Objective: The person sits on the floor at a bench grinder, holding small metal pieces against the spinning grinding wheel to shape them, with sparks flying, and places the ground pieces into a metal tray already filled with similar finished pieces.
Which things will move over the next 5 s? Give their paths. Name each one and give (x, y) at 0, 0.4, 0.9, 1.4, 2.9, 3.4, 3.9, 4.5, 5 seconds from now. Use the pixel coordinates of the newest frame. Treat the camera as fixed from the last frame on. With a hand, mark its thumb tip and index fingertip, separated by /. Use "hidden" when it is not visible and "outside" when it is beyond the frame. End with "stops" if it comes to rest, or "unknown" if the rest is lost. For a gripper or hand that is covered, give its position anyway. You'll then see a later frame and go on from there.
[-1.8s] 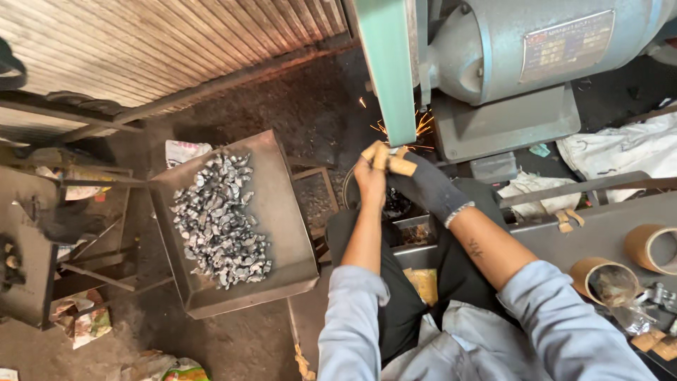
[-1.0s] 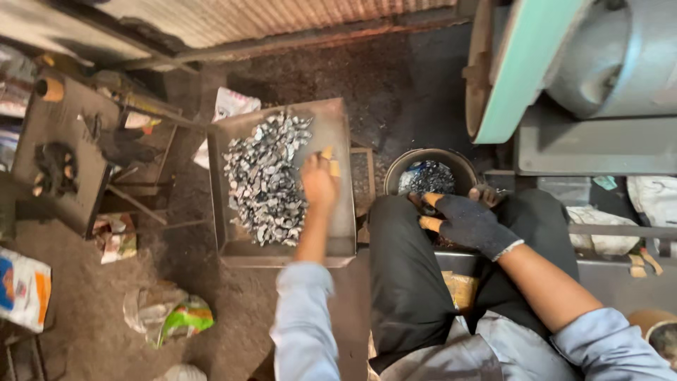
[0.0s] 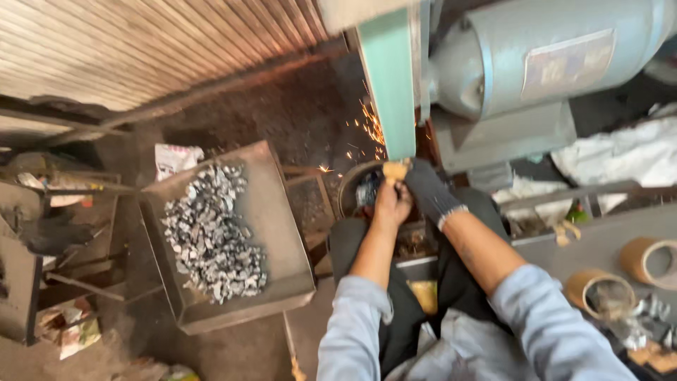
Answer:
small shiny metal piece: (400, 162) (406, 197) (382, 162) (403, 160) hidden hidden hidden hidden hidden
small shiny metal piece: hidden hidden hidden hidden hidden (333, 191) (402, 163) (399, 203) (383, 163)
left hand: (391, 179)/(391, 181) (409, 200)/(405, 195) (372, 173)/(373, 163) (412, 186)/(413, 181) (264, 190)/(257, 181) (326, 199)/(319, 191) (407, 185)/(411, 191) (407, 206)/(403, 202) (375, 176)/(375, 167)
right hand: (386, 166)/(387, 170) (410, 209)/(411, 191) (377, 171)/(366, 171) (404, 177)/(400, 176) (377, 224)/(378, 201) (380, 231)/(376, 207) (397, 189)/(391, 177) (411, 213)/(414, 183) (384, 172)/(375, 168)

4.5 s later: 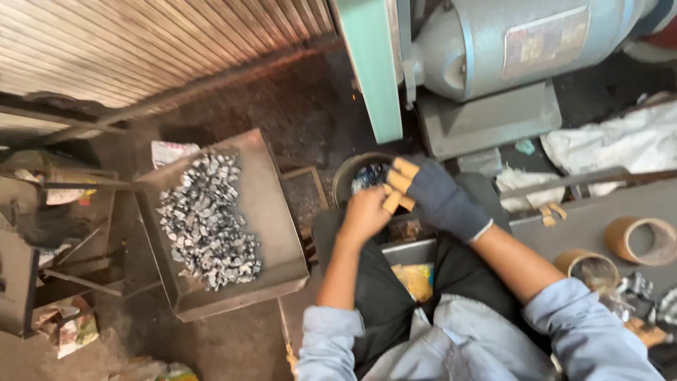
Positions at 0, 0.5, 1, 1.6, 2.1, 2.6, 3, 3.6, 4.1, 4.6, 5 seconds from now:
small shiny metal piece: (389, 187) (373, 149) (398, 159) (397, 155) (376, 147) hidden hidden hidden hidden hidden hidden
small shiny metal piece: hidden hidden hidden hidden hidden hidden (376, 185) (393, 150) (403, 177) (360, 150) (394, 146)
left hand: (398, 192)/(394, 189) (367, 164)/(367, 156) (404, 175)/(404, 169) (401, 159)/(395, 149) (364, 146)/(362, 139) (243, 173)/(232, 166) (364, 182)/(371, 185) (383, 170)/(387, 163) (387, 178)/(386, 166) (356, 166)/(358, 157) (400, 171)/(404, 163)
right hand: (399, 195)/(402, 165) (374, 157)/(365, 154) (394, 170)/(386, 173) (389, 164)/(396, 162) (375, 160)/(366, 146) (365, 222)/(365, 196) (381, 183)/(375, 181) (373, 155)/(376, 158) (401, 178)/(402, 167) (361, 175)/(354, 165) (392, 160)/(389, 164)

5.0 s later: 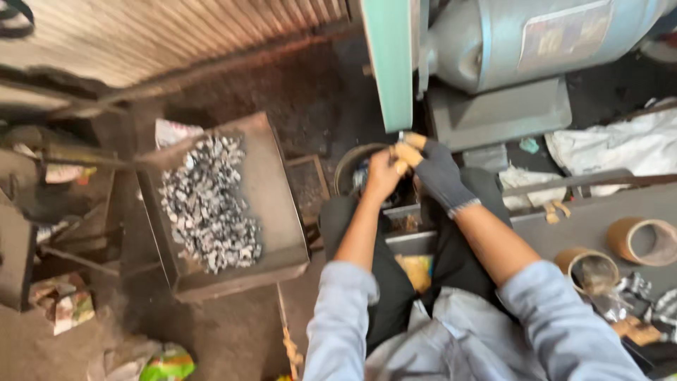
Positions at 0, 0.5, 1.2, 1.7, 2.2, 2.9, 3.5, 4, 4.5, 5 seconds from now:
small shiny metal piece: (401, 138) (404, 147) (370, 145) hidden hidden hidden hidden hidden hidden hidden
small shiny metal piece: hidden hidden hidden hidden (393, 183) (395, 149) (403, 160) (396, 165) (402, 140) (398, 148)
left hand: (405, 163)/(410, 156) (403, 154)/(399, 146) (350, 141)/(344, 128) (259, 146)/(253, 137) (384, 186)/(390, 178) (394, 164)/(403, 164) (397, 169)/(390, 154) (399, 172)/(394, 166) (412, 163)/(411, 159) (398, 150)/(398, 141)
right hand: (400, 151)/(395, 155) (394, 152)/(402, 150) (376, 173)/(366, 143) (373, 221)/(375, 200) (391, 187)/(385, 191) (385, 164)/(382, 152) (413, 157)/(398, 156) (398, 176)/(395, 164) (395, 144)/(392, 153) (399, 147)/(390, 144)

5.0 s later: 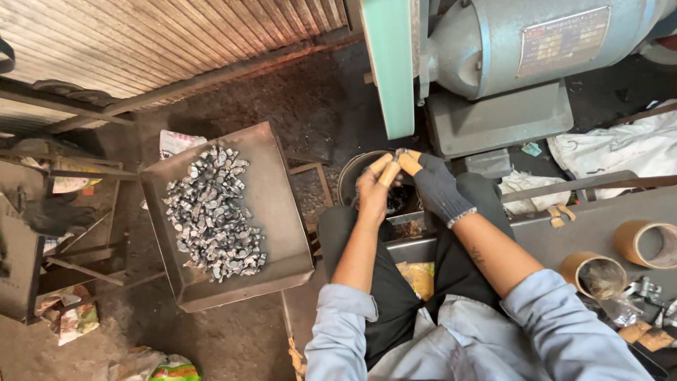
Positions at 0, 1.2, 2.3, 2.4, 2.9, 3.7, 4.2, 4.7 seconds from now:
small shiny metal piece: hidden (393, 180) (395, 183) (410, 171) (373, 150) (404, 150) (388, 143) hidden
left hand: (399, 157)/(399, 147) (372, 184)/(368, 169) (408, 186)/(405, 180) (394, 177)/(389, 167) (369, 164)/(371, 155) (412, 163)/(410, 156) (373, 139)/(375, 134) (271, 172)/(259, 167)
right hand: (400, 154)/(391, 151) (388, 194)/(392, 183) (411, 198)/(408, 171) (410, 184)/(415, 175) (374, 183)/(368, 157) (397, 154)/(405, 150) (391, 153)/(382, 146) (378, 209)/(382, 183)

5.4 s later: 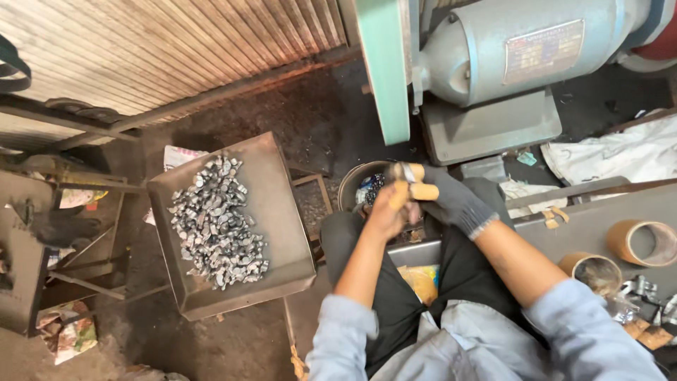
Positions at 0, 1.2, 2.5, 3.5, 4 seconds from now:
small shiny metal piece: (407, 173) (379, 154) (389, 158) hidden hidden
small shiny metal piece: hidden hidden hidden (362, 178) (403, 166)
left hand: (406, 187)/(410, 194) (371, 167)/(372, 159) (382, 161)/(381, 153) (344, 185)/(336, 173) (403, 182)/(411, 182)
right hand: (413, 189)/(398, 180) (377, 166)/(371, 158) (395, 159)/(384, 158) (384, 211)/(389, 195) (408, 192)/(397, 184)

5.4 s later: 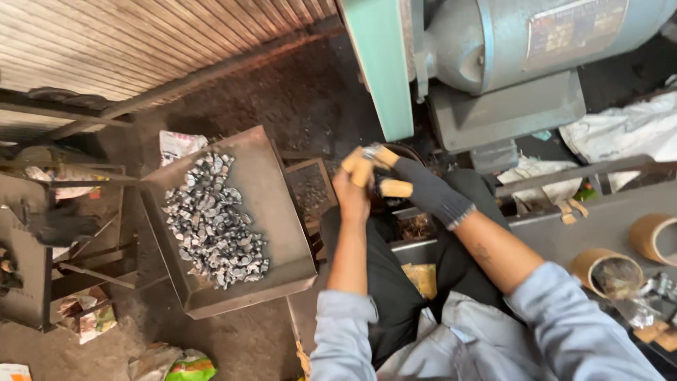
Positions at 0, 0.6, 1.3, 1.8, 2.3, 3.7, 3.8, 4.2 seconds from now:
small shiny metal piece: (369, 152) (396, 146) (393, 143) hidden hidden hidden hidden hidden
small shiny metal piece: hidden hidden hidden hidden (357, 179) (401, 173) (387, 144) (394, 169)
left hand: (382, 162)/(377, 152) (416, 164)/(418, 166) (383, 144)/(379, 135) (266, 175)/(257, 170) (334, 178)/(337, 174) (396, 171)/(388, 155) (379, 157)/(375, 145) (398, 168)/(392, 160)
right hand: (380, 188)/(371, 154) (400, 150)/(401, 154) (394, 153)/(384, 148) (385, 200)/(390, 174) (374, 197)/(367, 174) (403, 161)/(392, 163) (393, 150)/(384, 153) (390, 186)/(392, 168)

